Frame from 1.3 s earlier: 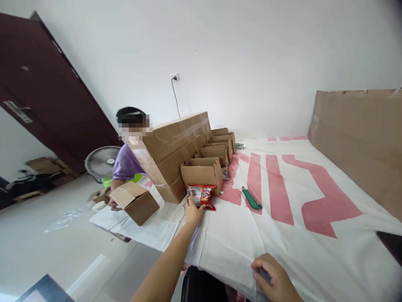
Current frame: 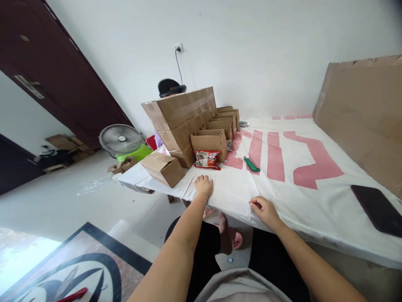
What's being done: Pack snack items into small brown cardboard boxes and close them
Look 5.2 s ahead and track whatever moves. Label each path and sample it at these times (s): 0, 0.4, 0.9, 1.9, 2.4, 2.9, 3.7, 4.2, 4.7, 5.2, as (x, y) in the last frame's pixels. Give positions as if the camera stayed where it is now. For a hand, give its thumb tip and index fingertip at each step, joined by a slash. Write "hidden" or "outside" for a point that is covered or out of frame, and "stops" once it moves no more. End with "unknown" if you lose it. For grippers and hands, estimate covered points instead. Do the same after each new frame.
small cardboard box with taped flaps: (163, 169) (163, 169) (163, 169) (163, 169) (168, 172) (179, 175) (233, 182) (243, 188) stops
green utility knife: (251, 164) (251, 164) (251, 164) (251, 164) (251, 164) (251, 164) (249, 163) (260, 162) (235, 165) (236, 165)
left hand: (212, 180)/(208, 177) (211, 181)/(208, 177) (211, 180)/(207, 177) (187, 167)/(190, 162) (160, 155)/(156, 154) (171, 158)/(167, 157) (218, 168)/(220, 161) (221, 172)/(224, 167) (217, 168)/(223, 166) (218, 170)/(224, 167)

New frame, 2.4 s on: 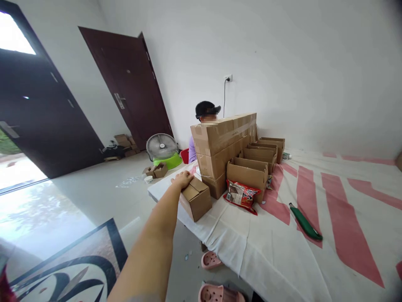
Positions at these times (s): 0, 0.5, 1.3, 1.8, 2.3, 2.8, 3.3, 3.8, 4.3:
small cardboard box with taped flaps: (195, 197) (206, 205) (285, 253) (311, 282) (313, 286) (312, 284) (310, 282) (309, 281) (309, 279)
green utility knife: (305, 223) (305, 223) (301, 218) (323, 225) (301, 238) (306, 240) (334, 255) (363, 273) outside
left hand: (193, 177)/(189, 174) (204, 186)/(199, 181) (266, 224)/(266, 211) (274, 238)/(275, 225) (267, 227)/(274, 225) (271, 234)/(274, 224) stops

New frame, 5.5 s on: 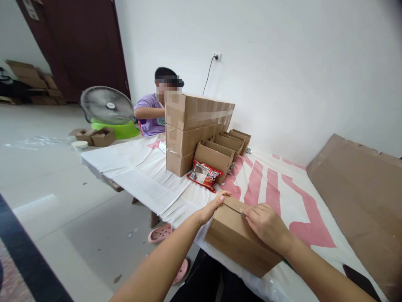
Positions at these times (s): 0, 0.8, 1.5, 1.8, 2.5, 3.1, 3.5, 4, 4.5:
small cardboard box with taped flaps: (244, 236) (244, 236) (244, 236) (244, 237) (245, 237) (246, 237) (246, 235) (246, 233) (254, 237)
left hand: (225, 196)/(230, 196) (225, 198)/(230, 197) (227, 200)/(231, 197) (226, 198)/(231, 197) (228, 206)/(231, 196) (227, 211)/(231, 196) (228, 210)/(231, 197) (229, 207)/(230, 194) (236, 210)/(239, 197)
right hand: (248, 214)/(244, 216) (245, 216)/(243, 220) (244, 214)/(243, 219) (248, 215)/(241, 218) (249, 217)/(242, 213) (246, 212)/(244, 215) (254, 205)/(252, 208) (283, 284)/(279, 285) (275, 294)/(269, 289)

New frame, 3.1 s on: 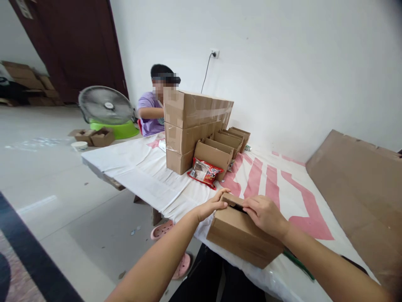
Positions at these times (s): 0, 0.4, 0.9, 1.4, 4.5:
small cardboard box with taped flaps: (245, 230) (244, 228) (242, 227) (252, 231) (256, 229)
left hand: (227, 206)/(231, 192) (227, 205)/(230, 193) (228, 202)/(229, 190) (235, 205)/(238, 192) (237, 226)/(239, 231)
right hand: (246, 206)/(243, 210) (253, 200)/(251, 203) (281, 274)/(277, 275) (274, 284)/(268, 279) outside/(323, 296)

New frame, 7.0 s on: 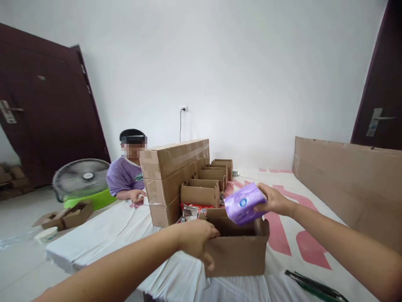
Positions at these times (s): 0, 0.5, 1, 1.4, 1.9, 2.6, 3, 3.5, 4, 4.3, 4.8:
small cardboard box with taped flaps: (234, 245) (235, 240) (235, 240) (235, 240) (234, 236) (181, 235) (190, 228) (193, 221) (196, 216) (197, 216) (205, 210)
purple tissue pack: (246, 204) (230, 178) (242, 178) (306, 234) (263, 281) (225, 260) (223, 264) (222, 266) (221, 266) (221, 265) (222, 258)
left hand: (213, 260)/(215, 240) (231, 177)/(228, 173) unknown
right hand: (253, 210)/(249, 192) (231, 173)/(233, 176) (243, 183)/(245, 175) (310, 241)/(299, 233) (270, 289)/(260, 260) (233, 265)/(224, 251) (232, 267)/(222, 249) (229, 269)/(222, 248) (229, 269)/(222, 247) (230, 267)/(222, 246) (231, 261)/(224, 243)

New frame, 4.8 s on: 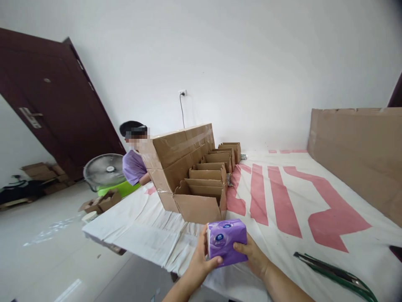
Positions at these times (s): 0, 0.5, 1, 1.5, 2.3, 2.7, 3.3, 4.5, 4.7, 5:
purple tissue pack: (227, 242) (196, 230) (193, 229) (195, 224) (195, 218) (195, 218) (195, 219) (195, 218) (195, 217) (194, 213)
left hand: (214, 251)/(211, 224) (189, 234)/(188, 215) (192, 234)/(178, 216) (201, 233)/(196, 215) (202, 228)/(196, 210) (202, 228)/(196, 210) (202, 228)/(193, 212) (202, 227)/(194, 211) (201, 226)/(194, 209) (201, 223)/(194, 205)
right hand: (234, 246)/(229, 227) (235, 239)/(231, 231) (235, 236)/(231, 235) (232, 238)/(230, 238) (229, 241)/(230, 241) stops

